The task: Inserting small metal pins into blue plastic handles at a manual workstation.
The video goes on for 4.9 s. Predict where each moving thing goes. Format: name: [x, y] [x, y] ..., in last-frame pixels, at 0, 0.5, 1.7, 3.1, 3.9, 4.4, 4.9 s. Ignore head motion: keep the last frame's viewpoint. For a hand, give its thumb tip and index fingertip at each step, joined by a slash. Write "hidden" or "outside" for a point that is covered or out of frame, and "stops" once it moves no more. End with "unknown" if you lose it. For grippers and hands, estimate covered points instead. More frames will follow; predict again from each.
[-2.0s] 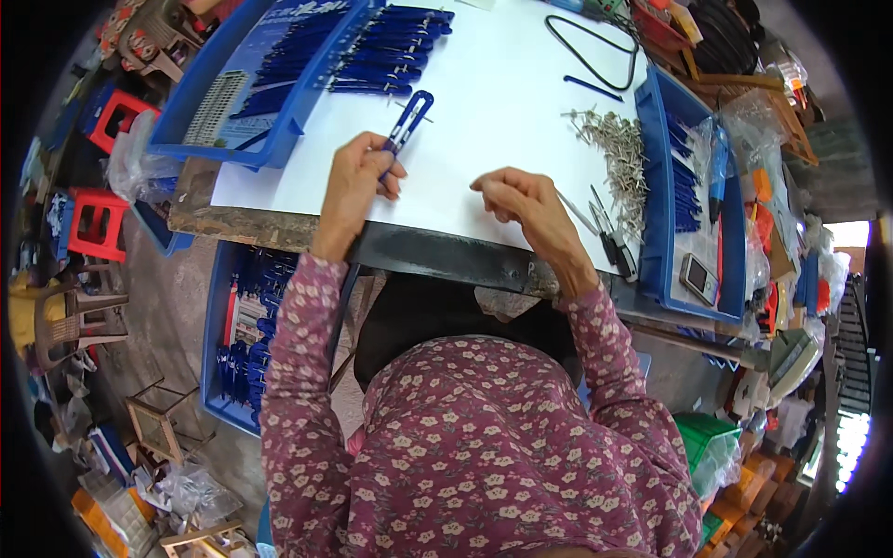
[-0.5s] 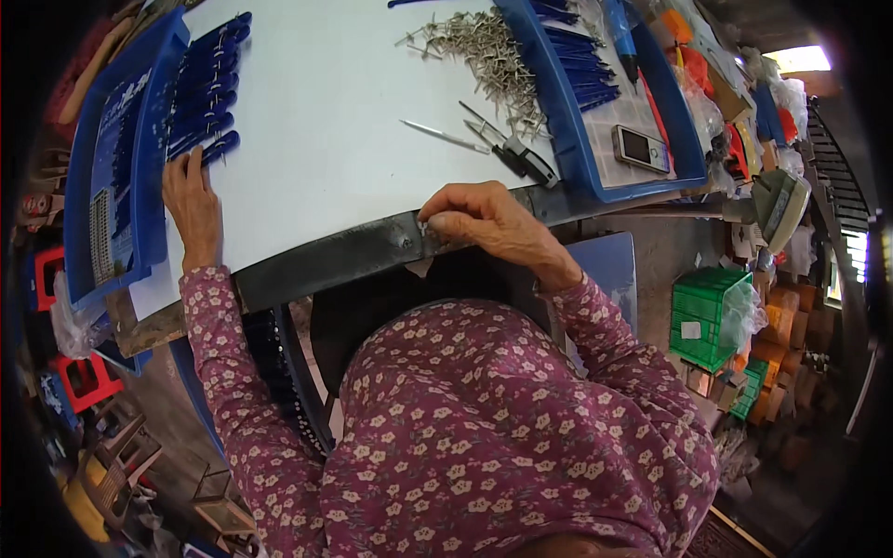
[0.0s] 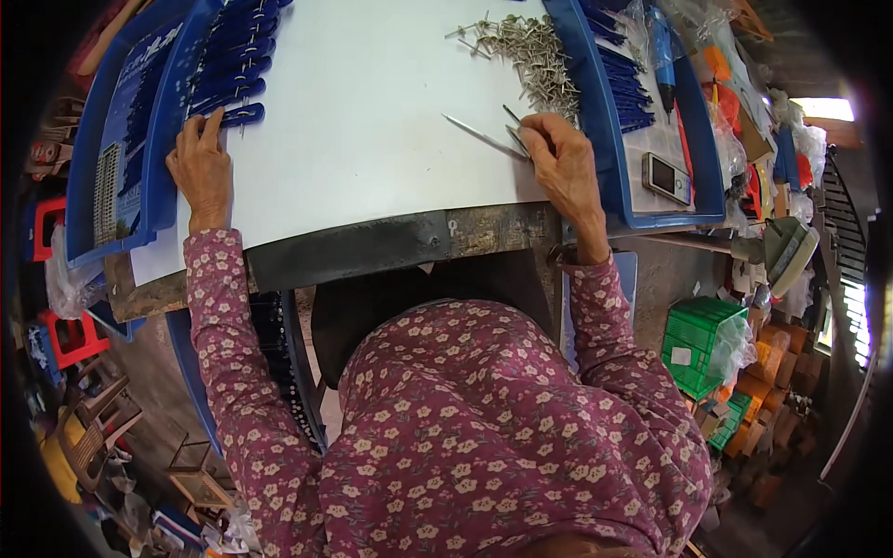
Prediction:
blue plastic handle: [136, 216] [136, 216] hidden [394, 149] [413, 163] [417, 168] [416, 170]
small metal pin: hidden hidden [497, 109] [450, 156] [439, 139] [446, 142] [449, 144]
left hand: [214, 132]/[219, 110] [221, 138]/[221, 117] [154, 170]/[157, 157] [385, 121]/[412, 122] [407, 124]/[437, 133] [414, 128]/[439, 136] [418, 131]/[440, 136]
right hand: [527, 131]/[528, 126] [490, 46]/[488, 34] [499, 133]/[502, 133] [458, 167]/[440, 165] [464, 135]/[438, 160] [473, 138]/[451, 164] [478, 139]/[453, 165]

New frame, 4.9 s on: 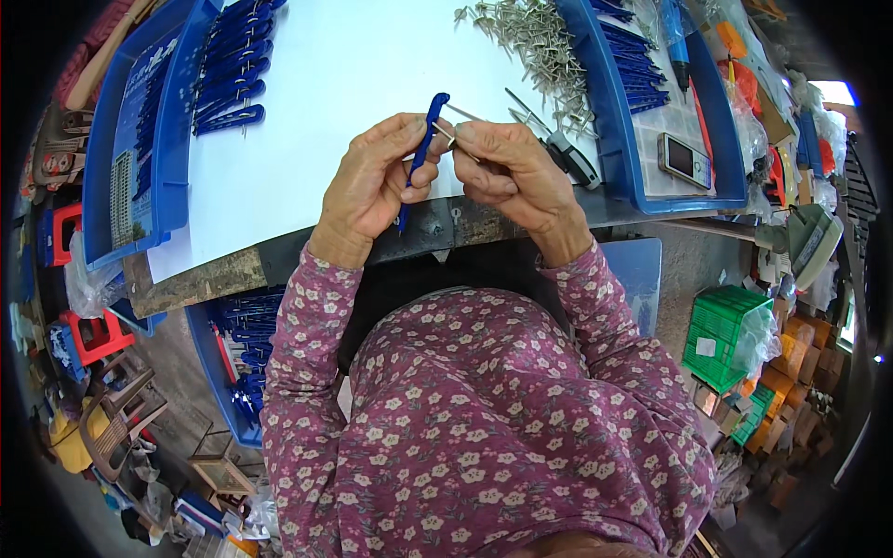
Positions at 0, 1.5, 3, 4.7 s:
small metal pin: [444, 133] [466, 158] [459, 167] hidden
left hand: [413, 121]/[437, 125] [453, 153]/[454, 147] [452, 161]/[454, 164] [421, 130]/[448, 125]
right hand: [473, 125]/[449, 153] [469, 171]/[467, 155] [459, 175]/[457, 169] [467, 136]/[456, 127]

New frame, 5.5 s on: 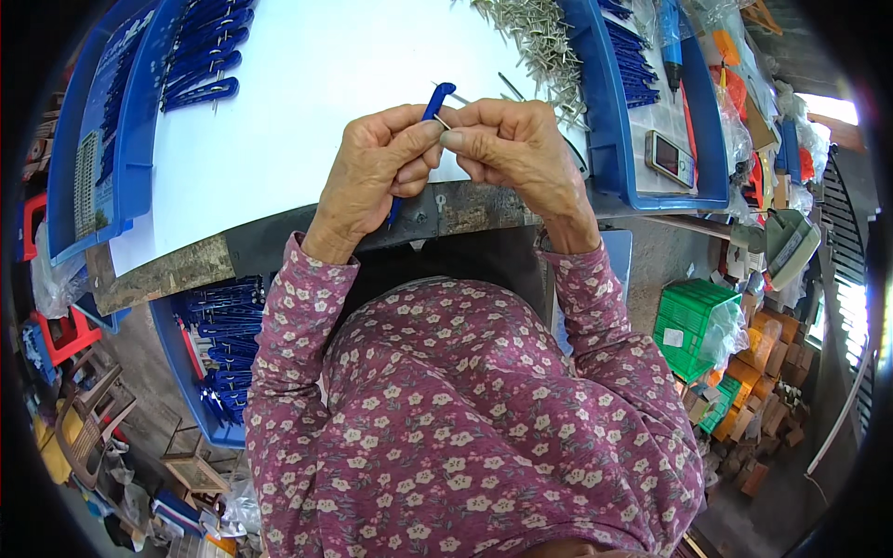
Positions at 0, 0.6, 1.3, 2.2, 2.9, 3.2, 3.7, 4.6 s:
small metal pin: [442, 123] [453, 135] [457, 146] [451, 148] [448, 146] [444, 146] [438, 145] [451, 152]
left hand: [433, 124]/[452, 118] [449, 137]/[459, 129] [449, 141]/[454, 132] [441, 142]/[446, 134] [441, 141]/[449, 138] [441, 144]/[446, 132] [435, 142]/[440, 139] [442, 145]/[445, 140]
right hand: [448, 133]/[440, 131] [456, 150]/[448, 143] [464, 156]/[452, 153] [458, 153]/[453, 156] [444, 160]/[440, 156] [451, 152]/[446, 160] [442, 155]/[436, 154] [457, 163]/[448, 168]

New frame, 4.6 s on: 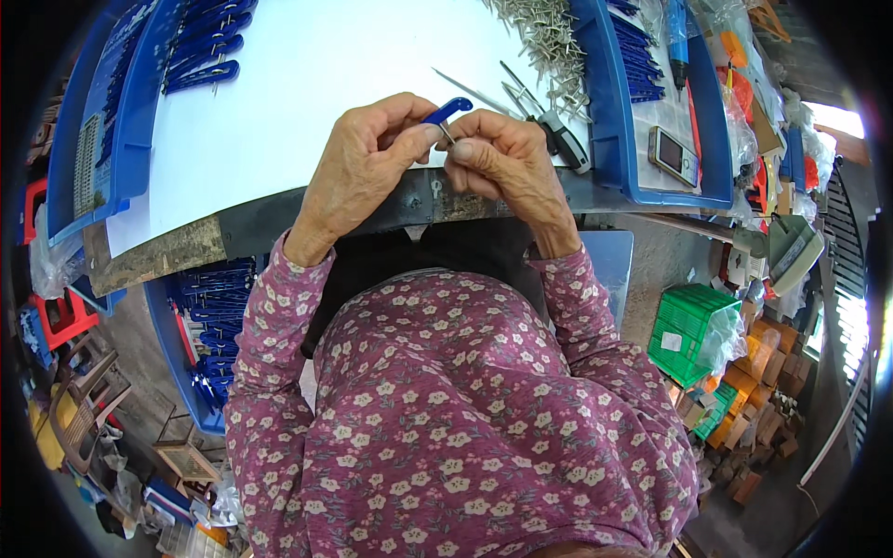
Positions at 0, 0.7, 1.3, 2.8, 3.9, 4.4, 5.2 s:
blue plastic handle: [410, 134] [415, 142] [417, 148] [415, 145] [417, 146] [424, 149] [441, 154]
small metal pin: [448, 135] [452, 148] [449, 160] [447, 156] [446, 154] [454, 159] [467, 168]
left hand: [438, 128]/[443, 124] [448, 140]/[451, 143] [441, 152]/[445, 156] [440, 145]/[437, 162] [442, 146]/[438, 162] [451, 150]/[445, 168] [468, 159]/[466, 162]
right hand: [454, 146]/[445, 152] [448, 159]/[460, 139] [469, 155]/[442, 181] [464, 150]/[444, 187] [444, 162]/[446, 162] [468, 155]/[451, 182] [444, 180]/[440, 181]

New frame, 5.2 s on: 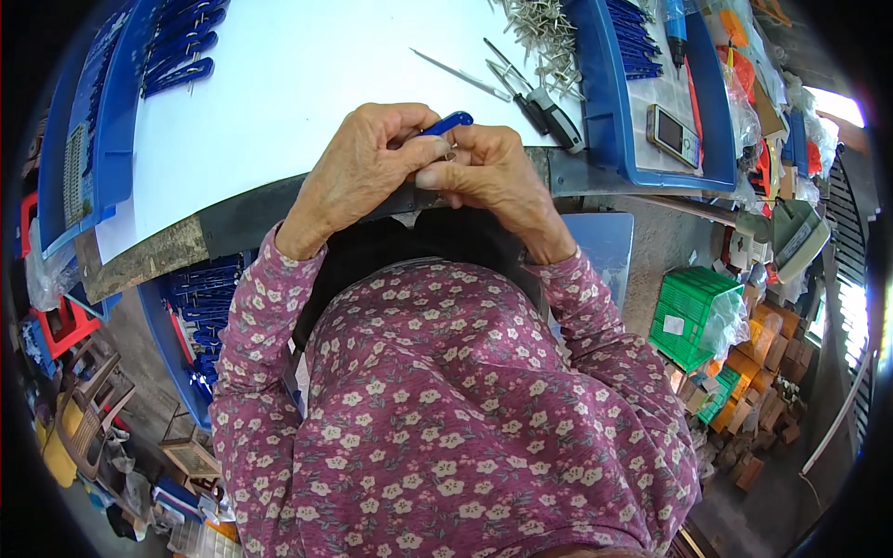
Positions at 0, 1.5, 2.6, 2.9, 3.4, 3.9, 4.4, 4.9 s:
blue plastic handle: [420, 137] [403, 143] [364, 133] [365, 125] [350, 121] [360, 120] [372, 124] [373, 126]
small metal pin: [449, 151] [483, 132] [490, 102] hidden hidden hidden hidden hidden
slim pointed metal tool: [460, 74] [460, 74] [460, 74] [460, 74] [432, 70] [412, 98] [426, 111] [424, 119]
left hand: [448, 141]/[447, 145] [393, 99]/[428, 105] [353, 94]/[376, 101] [350, 88]/[370, 95] [334, 84]/[360, 87] [346, 80]/[375, 84] [359, 83]/[386, 86] [378, 91]/[387, 100]
right hand: [424, 164]/[421, 166] [452, 133]/[456, 109] [480, 116]/[470, 113] [474, 70]/[470, 63] [460, 92]/[460, 80] [433, 105]/[420, 101] [441, 115]/[427, 114] [437, 128]/[431, 120]

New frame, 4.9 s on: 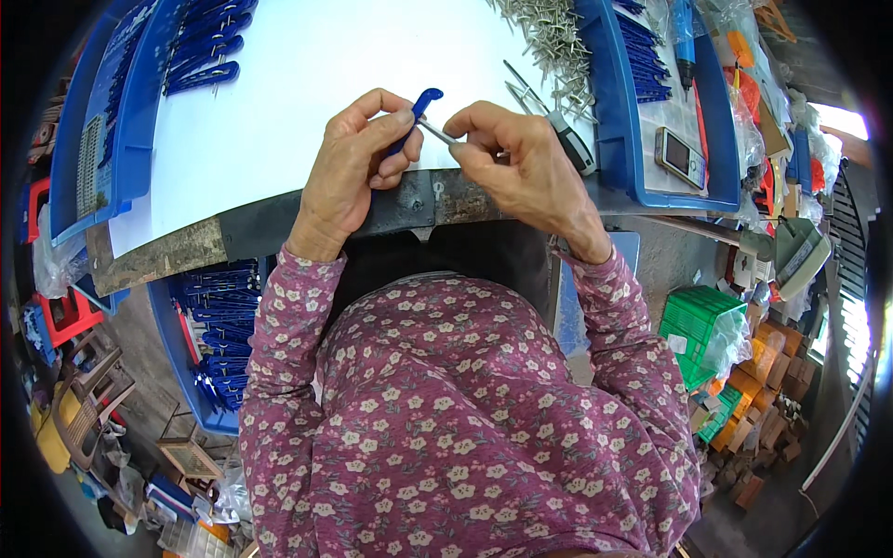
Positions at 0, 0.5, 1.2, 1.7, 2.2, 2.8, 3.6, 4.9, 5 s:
blue plastic handle: [398, 142] [407, 137] [410, 136] [405, 141] [409, 144] [424, 168] [438, 195] [420, 110] [419, 107]
slim pointed metal tool: [449, 139] [450, 137] [443, 140] [467, 131] [472, 129] [491, 130] [510, 155] [468, 133] [465, 130]
left hand: [404, 108]/[412, 118] [414, 104]/[424, 112] [397, 96]/[414, 99] [389, 101]/[412, 109] [396, 103]/[415, 113] [431, 125]/[435, 140] [454, 157]/[461, 176] [433, 98]/[436, 101] [431, 96]/[434, 99]
right hand: [459, 147]/[453, 139] [461, 147]/[455, 137] [447, 149]/[436, 129] [469, 142]/[457, 116] [470, 132]/[455, 106] [511, 137]/[507, 120] [522, 163]/[521, 150] [458, 150]/[458, 130] [456, 145]/[457, 127]

